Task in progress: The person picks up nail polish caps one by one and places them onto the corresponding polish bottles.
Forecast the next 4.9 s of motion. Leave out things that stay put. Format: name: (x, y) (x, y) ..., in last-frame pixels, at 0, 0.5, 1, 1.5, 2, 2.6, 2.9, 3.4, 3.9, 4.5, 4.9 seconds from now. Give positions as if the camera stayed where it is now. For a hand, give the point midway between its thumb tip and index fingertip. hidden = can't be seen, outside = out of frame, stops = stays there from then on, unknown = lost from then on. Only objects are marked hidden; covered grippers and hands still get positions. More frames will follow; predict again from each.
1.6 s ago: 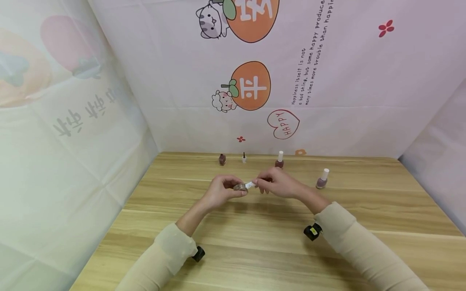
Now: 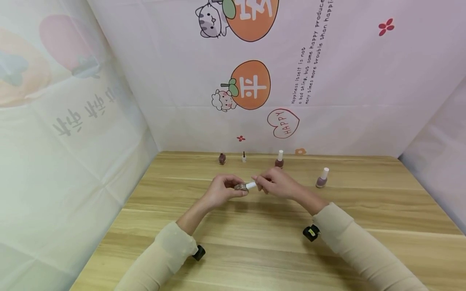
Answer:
glittery gold nail polish bottle: (240, 188) (240, 188) (241, 188) (241, 188) (240, 189) (241, 188) (246, 191) (247, 192) (232, 191) (210, 193) (205, 196)
white cap with pale brush: (251, 185) (251, 185) (250, 185) (251, 186) (250, 187) (250, 187) (251, 184) (249, 185) (233, 184) (209, 186) (203, 190)
left hand: (250, 190) (250, 190) (250, 190) (251, 190) (250, 191) (252, 191) (254, 191) (254, 192) (238, 190) (215, 192) (209, 195)
right hand: (261, 185) (256, 185) (258, 185) (256, 187) (256, 189) (256, 187) (255, 185) (253, 186) (238, 184) (213, 186) (207, 189)

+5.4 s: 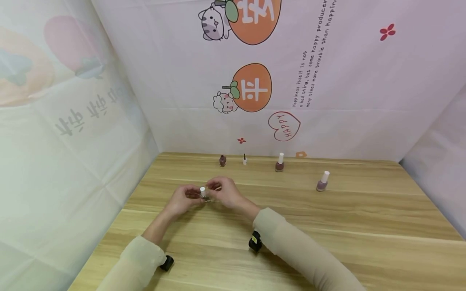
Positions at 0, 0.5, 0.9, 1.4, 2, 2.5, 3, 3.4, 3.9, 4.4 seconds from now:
left hand: (208, 196) (205, 192) (223, 193) (237, 182) (233, 167) (231, 164) stops
right hand: (210, 189) (230, 187) (250, 184) (266, 182) (258, 171) (254, 164) (251, 161) stops

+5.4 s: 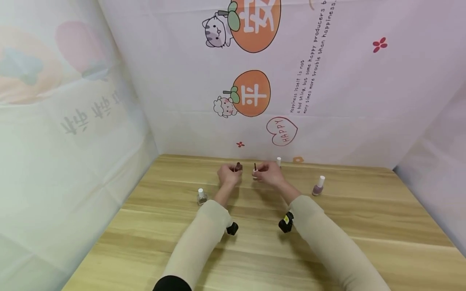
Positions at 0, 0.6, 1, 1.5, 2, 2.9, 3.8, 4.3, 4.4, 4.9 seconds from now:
dark mauve nail polish bottle: (238, 167) (248, 169) (249, 174) (250, 178) (250, 184) (252, 189) (254, 190) stops
white cap with dark brush: (255, 172) (266, 176) (274, 175) (283, 176) (282, 176) (276, 181) (275, 182) (273, 183) stops
left hand: (244, 170) (254, 171) (255, 177) (257, 182) (257, 187) (258, 191) (260, 193) stops
right hand: (259, 172) (269, 178) (276, 177) (284, 177) (286, 175) (281, 181) (279, 183) (278, 185) stops

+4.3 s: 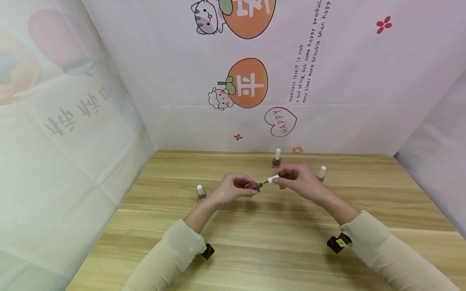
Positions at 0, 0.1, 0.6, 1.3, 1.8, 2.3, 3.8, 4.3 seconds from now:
white cap with dark brush: (273, 179) (273, 179) (271, 181) (269, 184) (268, 185) (267, 188) stops
right hand: (278, 179) (278, 180) (276, 181) (274, 185) (275, 184) (277, 187) (278, 191) (276, 192)

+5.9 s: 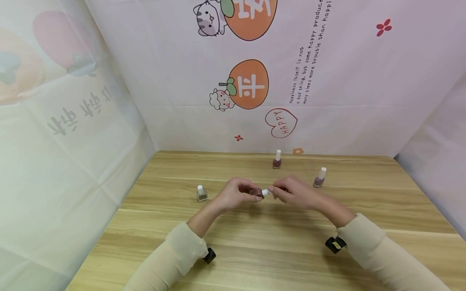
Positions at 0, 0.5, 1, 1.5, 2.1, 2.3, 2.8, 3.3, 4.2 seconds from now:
dark mauve nail polish bottle: (256, 193) (255, 193) (255, 193) (257, 192) (261, 189) (261, 189) (260, 184) (257, 177) (245, 163)
white cap with dark brush: (267, 192) (266, 191) (266, 192) (266, 188) (265, 184) (264, 182) (262, 178) (259, 170) (246, 157)
left hand: (266, 196) (265, 196) (265, 196) (266, 194) (268, 192) (267, 191) (266, 185) (262, 177) (250, 162)
right hand: (277, 195) (275, 195) (273, 194) (273, 191) (269, 185) (268, 184) (266, 179) (263, 171) (250, 156)

